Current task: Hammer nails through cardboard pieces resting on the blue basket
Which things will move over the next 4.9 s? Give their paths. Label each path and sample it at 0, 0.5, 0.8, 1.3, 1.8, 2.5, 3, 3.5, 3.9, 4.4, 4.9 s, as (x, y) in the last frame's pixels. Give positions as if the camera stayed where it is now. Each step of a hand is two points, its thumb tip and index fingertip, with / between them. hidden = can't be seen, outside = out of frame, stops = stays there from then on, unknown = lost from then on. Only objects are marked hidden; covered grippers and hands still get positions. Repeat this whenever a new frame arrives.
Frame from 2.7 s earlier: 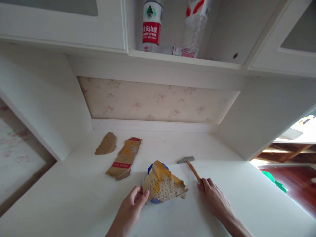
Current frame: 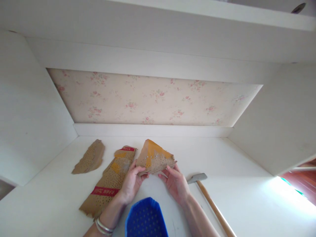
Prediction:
triangular cardboard piece with yellow tape: (154, 158) (155, 161) (156, 162) (154, 166) (155, 166) (151, 164) (148, 165) (149, 165) (151, 165) (154, 161) (155, 165)
left hand: (146, 169)/(143, 158) (148, 171)/(148, 162) (147, 172)/(148, 162) (146, 171)/(148, 163) (146, 168)/(146, 161) (139, 162)/(143, 159) (136, 163)/(140, 156) (137, 163)/(141, 157) (141, 163)/(144, 158) (139, 160)/(143, 155) (150, 178)/(148, 164)
right hand: (166, 166)/(168, 156) (169, 171)/(170, 155) (169, 173)/(168, 155) (167, 171)/(166, 161) (167, 168)/(166, 162) (165, 169)/(162, 164) (162, 169)/(158, 165) (162, 170)/(157, 167) (164, 169)/(159, 166) (168, 167)/(165, 164) (170, 167)/(165, 166)

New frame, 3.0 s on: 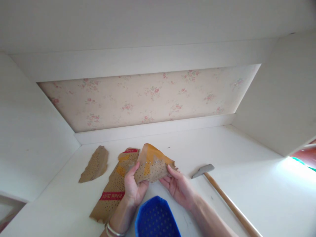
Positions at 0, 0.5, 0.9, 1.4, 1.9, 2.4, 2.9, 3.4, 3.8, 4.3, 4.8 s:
triangular cardboard piece with yellow tape: (153, 164) (154, 164) (155, 164) (158, 160) (160, 163) (164, 167) (164, 167) (164, 167) (163, 169) (164, 167) (165, 167)
left hand: (140, 163)/(144, 156) (141, 163)/(144, 157) (145, 163)/(148, 158) (142, 160)/(146, 155) (156, 176)/(152, 163) (158, 176)/(155, 171) (157, 176)/(155, 174) (160, 180)/(157, 175) (160, 178)/(160, 174) (162, 179)/(161, 173) (163, 180)/(162, 177)
right hand: (167, 166)/(163, 163) (167, 167)/(162, 165) (169, 166)/(164, 163) (172, 164)/(169, 160) (175, 163)/(170, 162) (167, 167)/(168, 164) (167, 168)/(169, 167) (168, 168)/(169, 164) stops

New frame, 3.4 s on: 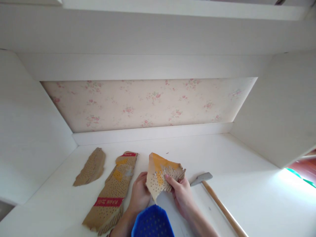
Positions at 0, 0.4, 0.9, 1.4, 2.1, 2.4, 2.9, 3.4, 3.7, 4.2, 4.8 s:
triangular cardboard piece with yellow tape: (162, 174) (161, 176) (162, 174) (163, 174) (164, 172) (163, 174) (165, 172) (161, 172) (168, 168) (173, 164) (169, 165)
left hand: (157, 187)/(155, 181) (157, 185)/(157, 180) (160, 186)/(158, 179) (161, 187)/(159, 184) (160, 183)/(159, 184) (159, 183)/(160, 182) (147, 171)/(146, 166) (150, 179)/(158, 175) (147, 177)/(155, 172) (148, 182)/(157, 182) (149, 184)/(158, 183)
right hand: (166, 175)/(167, 170) (164, 177)/(165, 170) (167, 174)/(166, 167) (166, 175)/(165, 168) (167, 173)/(166, 168) (167, 174)/(166, 168) (168, 173)/(170, 175) (164, 175)/(167, 168) (171, 169)/(174, 167) (177, 166)/(179, 167) (175, 167)/(175, 169)

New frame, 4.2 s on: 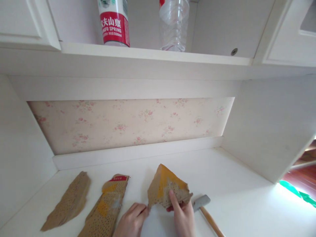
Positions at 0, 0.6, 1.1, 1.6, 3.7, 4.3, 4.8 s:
triangular cardboard piece with yellow tape: (167, 188) (163, 190) (155, 192) (139, 194) (142, 196) (140, 196) (140, 197)
left hand: (139, 214)/(150, 213) (141, 218)/(152, 215) (149, 214)/(153, 205) (144, 200)/(151, 204) (148, 207)/(148, 210) (154, 209)/(152, 226) (153, 210)/(154, 219)
right hand: (172, 191)/(174, 192) (169, 192)/(170, 195) (163, 197)/(163, 199) (152, 214)/(151, 210) (164, 210)/(156, 208) (162, 211)/(156, 213) (160, 210)/(154, 215)

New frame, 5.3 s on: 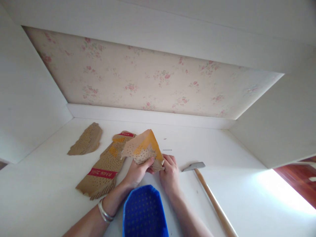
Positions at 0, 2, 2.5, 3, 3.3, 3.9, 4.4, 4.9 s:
triangular cardboard piece with yellow tape: (144, 149) (133, 148) (130, 144) (148, 150) (151, 152) (155, 155) (156, 156) (152, 150)
steel nail: hidden (163, 152) (156, 157) hidden hidden hidden hidden hidden
left hand: (155, 159)/(153, 157) (143, 154)/(142, 156) (141, 148)/(137, 143) (153, 156)/(151, 148) (156, 159)/(155, 151) (159, 163)/(159, 156) (159, 163)/(158, 156) (156, 159)/(156, 154)
right hand: (162, 164)/(155, 161) (166, 159)/(163, 158) (159, 162)/(155, 163) (157, 163)/(156, 154) (157, 163)/(155, 163) (157, 165)/(158, 171) (157, 165)/(158, 170) (161, 161)/(160, 152)

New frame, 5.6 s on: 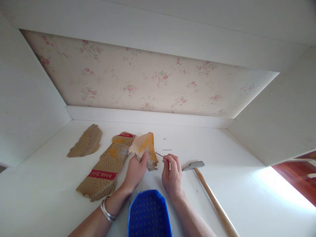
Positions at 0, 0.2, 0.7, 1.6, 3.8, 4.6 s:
triangular cardboard piece with yellow tape: (144, 148) (139, 145) (145, 147) (148, 148) (148, 130) (150, 133)
long cardboard piece with red stripe: (105, 169) (105, 169) (105, 169) (105, 169) (105, 169) (110, 165)
left hand: (148, 153)/(147, 149) (143, 149)/(142, 144) unknown
right hand: (167, 160)/(162, 157) (166, 158)/(162, 155) (163, 164)/(158, 152) (160, 161)/(154, 159) (182, 150)/(173, 150) (162, 158)/(160, 157)

